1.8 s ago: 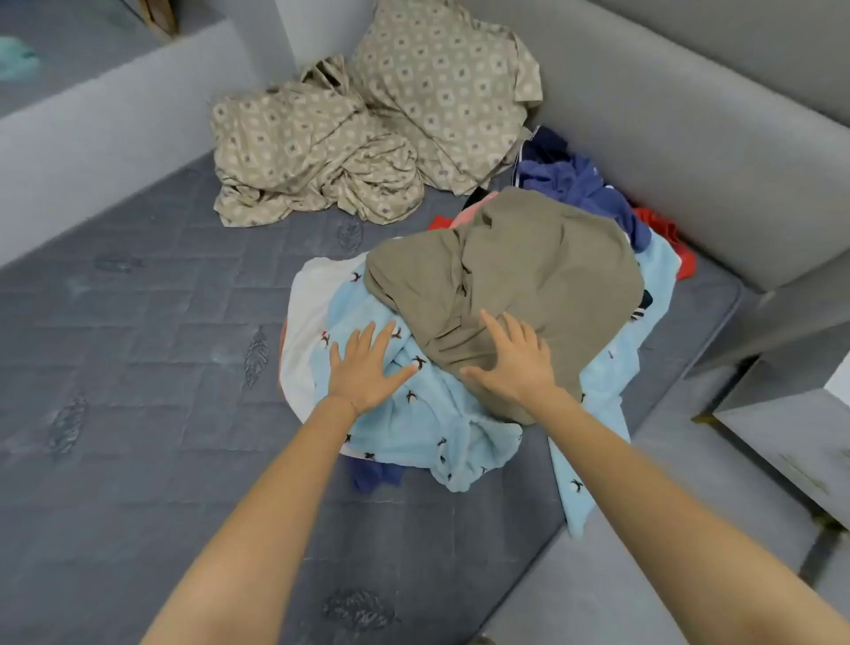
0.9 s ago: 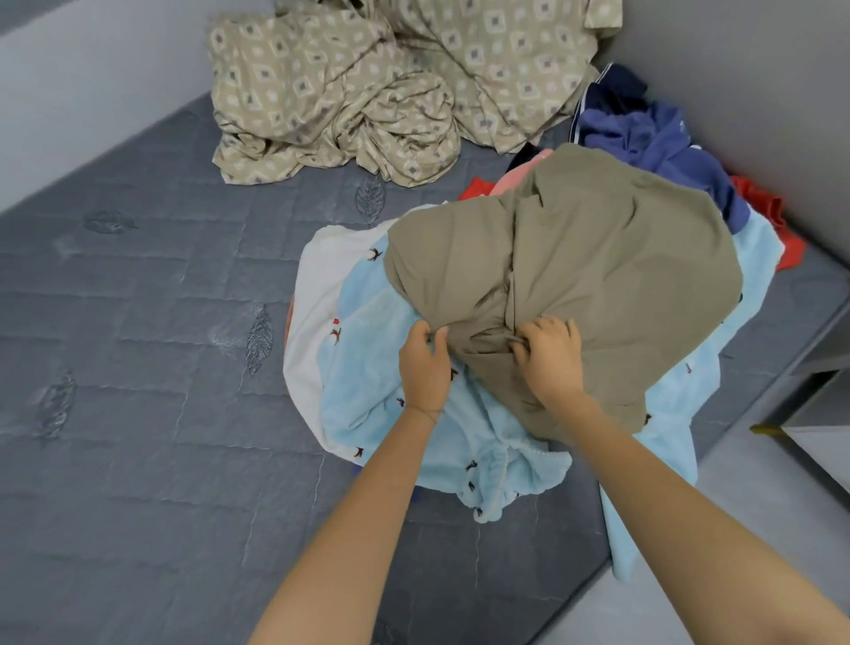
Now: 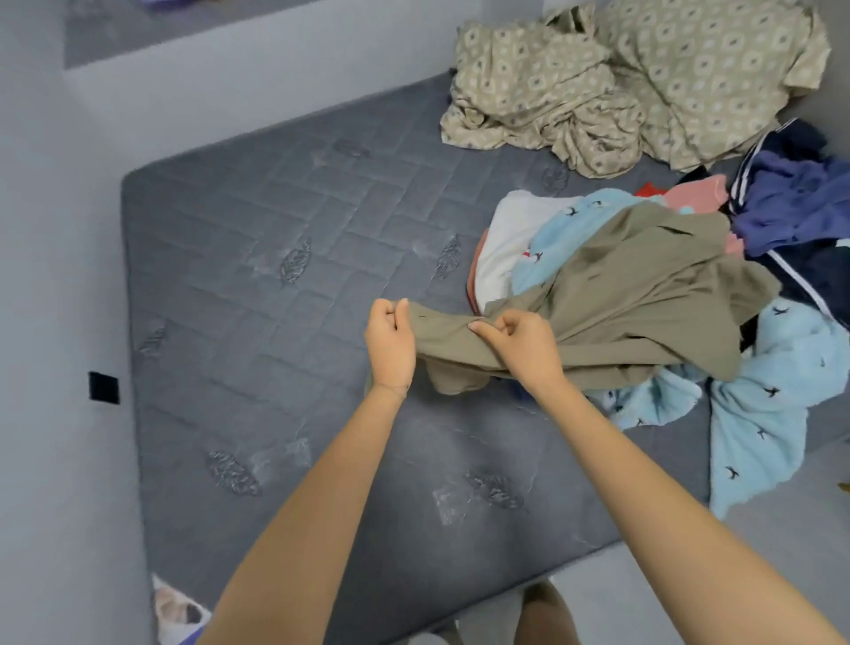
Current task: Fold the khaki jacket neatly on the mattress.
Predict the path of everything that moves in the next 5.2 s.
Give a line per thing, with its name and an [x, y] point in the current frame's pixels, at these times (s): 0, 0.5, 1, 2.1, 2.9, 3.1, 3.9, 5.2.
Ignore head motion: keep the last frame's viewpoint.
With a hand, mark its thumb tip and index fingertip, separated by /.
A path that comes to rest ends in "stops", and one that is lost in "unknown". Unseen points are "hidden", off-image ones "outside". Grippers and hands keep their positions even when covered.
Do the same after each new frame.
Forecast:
khaki jacket: [611, 306] [451, 421] [432, 445] [396, 510] [372, 517] [390, 525] [401, 446] [410, 438]
left hand: [400, 300]/[396, 323] [236, 413]/[230, 440] [346, 477]/[361, 474] [217, 423]/[232, 422] [197, 426]/[204, 427] [226, 476]/[233, 476] [270, 523]/[246, 510] [322, 474]/[313, 455]
right hand: [471, 324]/[505, 343] [315, 439]/[333, 450] [336, 451]/[352, 456] [291, 400]/[341, 419] [315, 441]/[322, 455] [345, 454]/[348, 440] [369, 491]/[379, 440] [377, 412]/[367, 414]

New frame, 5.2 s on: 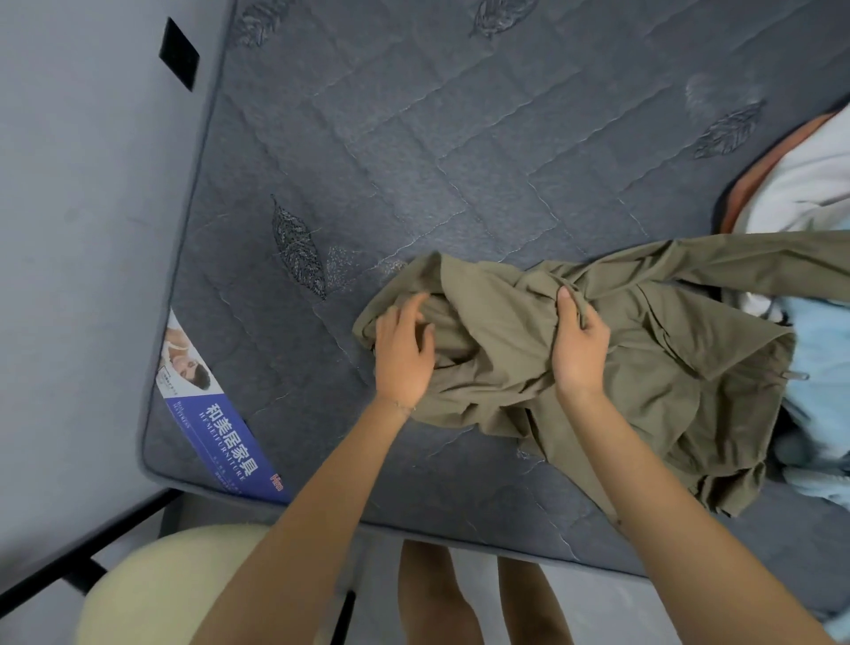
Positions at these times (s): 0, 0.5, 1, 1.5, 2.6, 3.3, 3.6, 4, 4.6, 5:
khaki jacket: [571, 352] [616, 372] [634, 379] [607, 372] [720, 390] [664, 326] [619, 329] [566, 347] [538, 340] [540, 344]
left hand: [428, 327]/[427, 295] [495, 305]/[498, 310] [593, 290]/[598, 291] [427, 314]/[445, 298] [615, 100]/[644, 118] [501, 2]/[520, 7] [458, 123]/[474, 142] [476, 285]/[433, 258] [417, 341]/[404, 340] [438, 332]/[422, 329]
right hand: [558, 292]/[543, 287] [679, 288]/[665, 285] [520, 377]/[523, 396] [519, 374]/[521, 386] [775, 331]/[789, 373] [745, 286]/[754, 262] [757, 266]/[779, 308] [655, 354]/[658, 336] [493, 385]/[520, 361] [492, 375]/[509, 374]

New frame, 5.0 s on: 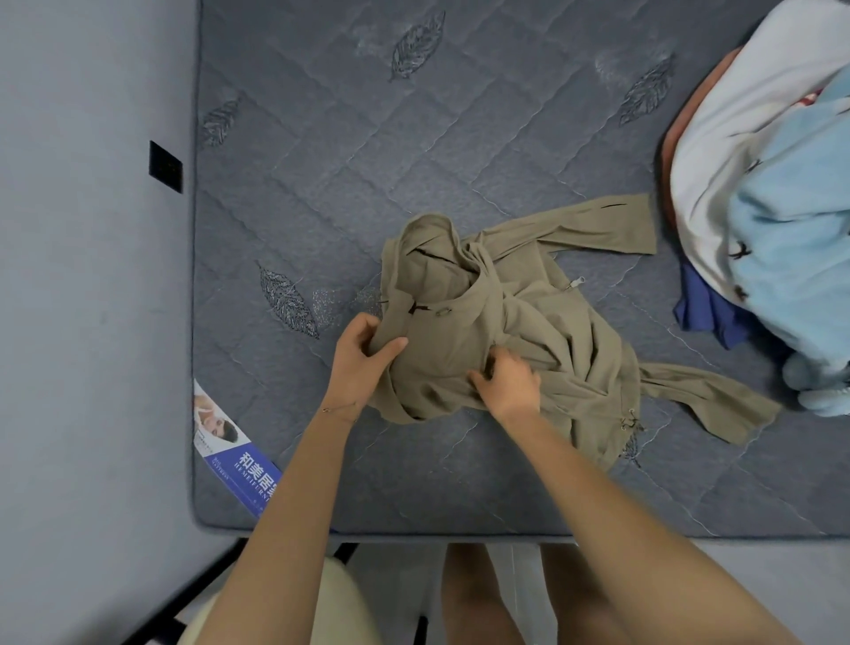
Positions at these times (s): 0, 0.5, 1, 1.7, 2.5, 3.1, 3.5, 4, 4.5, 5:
khaki jacket: [502, 330] [532, 321] [564, 331] [562, 314] [559, 319] [615, 353] hidden [547, 410] [465, 315] [473, 315]
left hand: [403, 340]/[384, 341] [433, 336]/[435, 330] [515, 332]/[498, 292] [452, 284]/[458, 290] [537, 318]/[523, 329] [535, 234]/[535, 247] unknown
right hand: [472, 369]/[490, 364] [632, 275]/[631, 282] [674, 315]/[672, 323] [700, 281]/[694, 286] [677, 291]/[673, 306] [757, 235]/[744, 257] unknown

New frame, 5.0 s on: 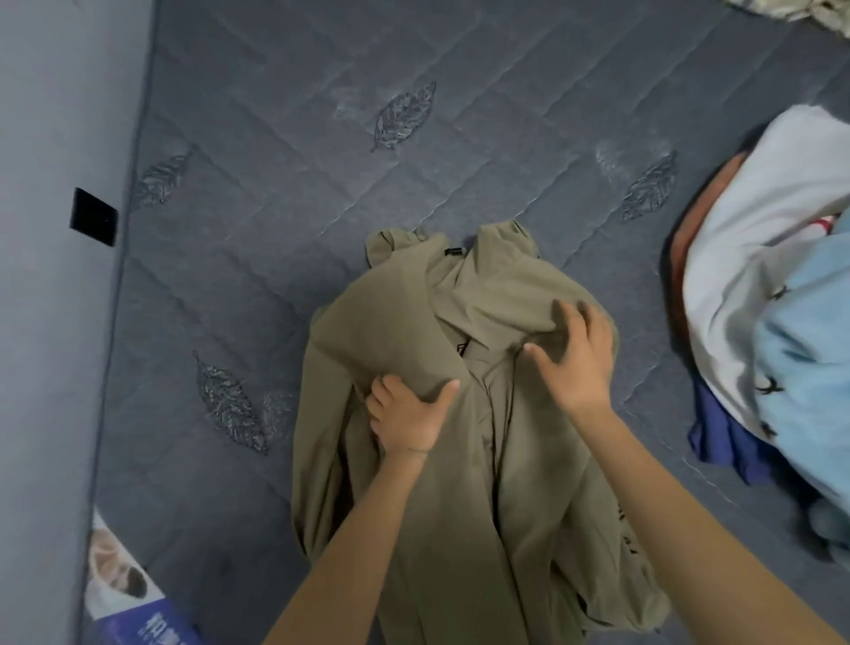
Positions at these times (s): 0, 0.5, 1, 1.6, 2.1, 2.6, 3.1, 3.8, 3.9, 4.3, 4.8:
khaki jacket: [465, 446] [464, 426] [450, 437] [452, 433] [443, 423] [434, 418] [401, 421] [372, 406] [378, 400] [340, 406] [331, 401]
left hand: [455, 383]/[394, 380] [348, 361]/[352, 367] [397, 400]/[383, 391] [301, 450]/[278, 444] [211, 401]/[219, 401] [184, 357]/[194, 366] [194, 375]/[202, 369] [107, 406]/[125, 416] [101, 392]/[119, 406] [61, 403]/[90, 408] [4, 482]/[0, 472]
right hand: [526, 343]/[562, 302] [535, 330]/[561, 288] [431, 387]/[444, 395] [368, 385]/[383, 381] [425, 432]/[450, 387] [489, 414]/[521, 375] [258, 352]/[262, 309] [265, 321]/[263, 319] [263, 324]/[253, 318] [159, 396]/[167, 374] [173, 314]/[192, 332]

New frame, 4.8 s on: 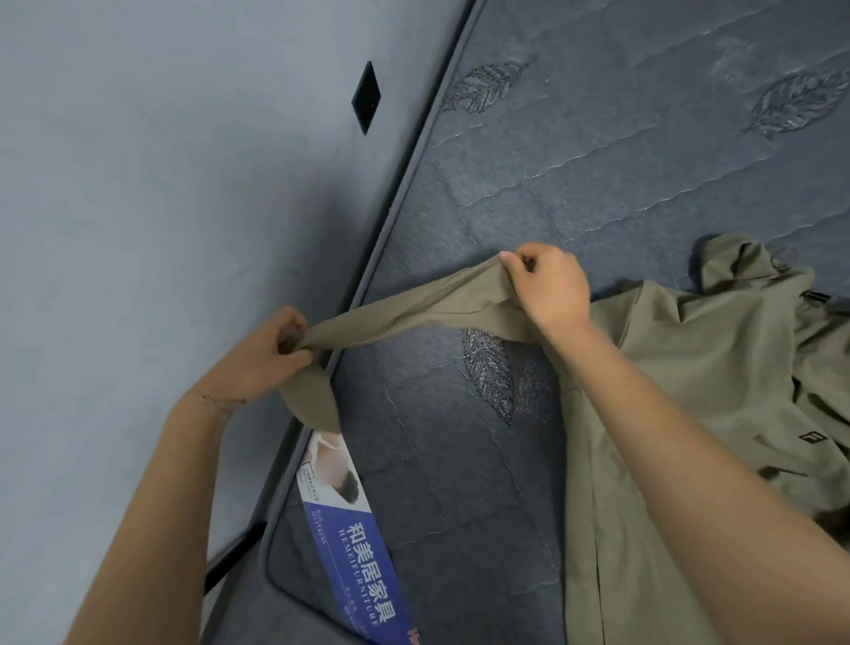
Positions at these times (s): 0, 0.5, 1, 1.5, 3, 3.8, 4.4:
khaki jacket: [730, 439] [751, 441] [758, 473] [772, 481] [801, 511] outside outside
left hand: [308, 355]/[308, 345] [356, 307]/[370, 317] [400, 344]/[384, 331] [397, 289]/[407, 304] [746, 379]/[762, 343] outside outside
right hand: [506, 250]/[512, 275] [571, 266]/[571, 278] [591, 311]/[606, 314] [650, 275]/[665, 294] outside outside outside

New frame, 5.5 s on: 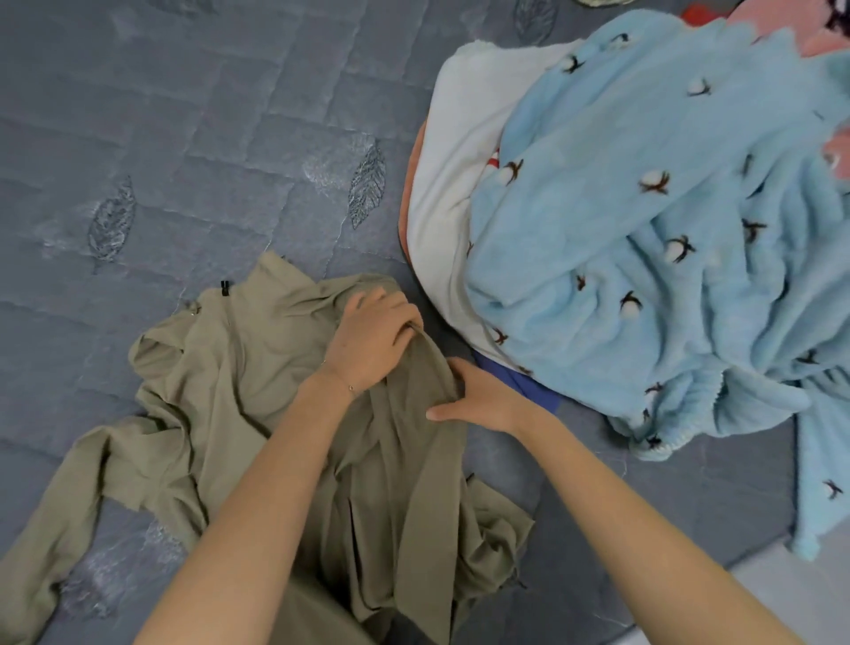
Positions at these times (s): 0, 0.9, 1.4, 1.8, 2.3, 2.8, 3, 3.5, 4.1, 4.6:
khaki jacket: [312, 459] [322, 448] [352, 441] [365, 438] [390, 457] [429, 465] [456, 452] [545, 431] [551, 391] [488, 378]
left hand: [411, 323]/[419, 323] [486, 327]/[490, 329] [502, 321]/[488, 340] [460, 309]/[468, 303] [534, 297]/[541, 283] [566, 242]/[568, 259] [575, 226]/[575, 250] [765, 205]/[751, 225] [689, 148]/[685, 179] [748, 188]/[731, 194]
right hand: [423, 415]/[429, 368] [487, 307]/[510, 326] [554, 355]/[584, 370] [577, 363]/[596, 389] [603, 328]/[627, 359] [655, 354]/[659, 354] [740, 304]/[791, 345] [809, 285]/[825, 257] outside outside

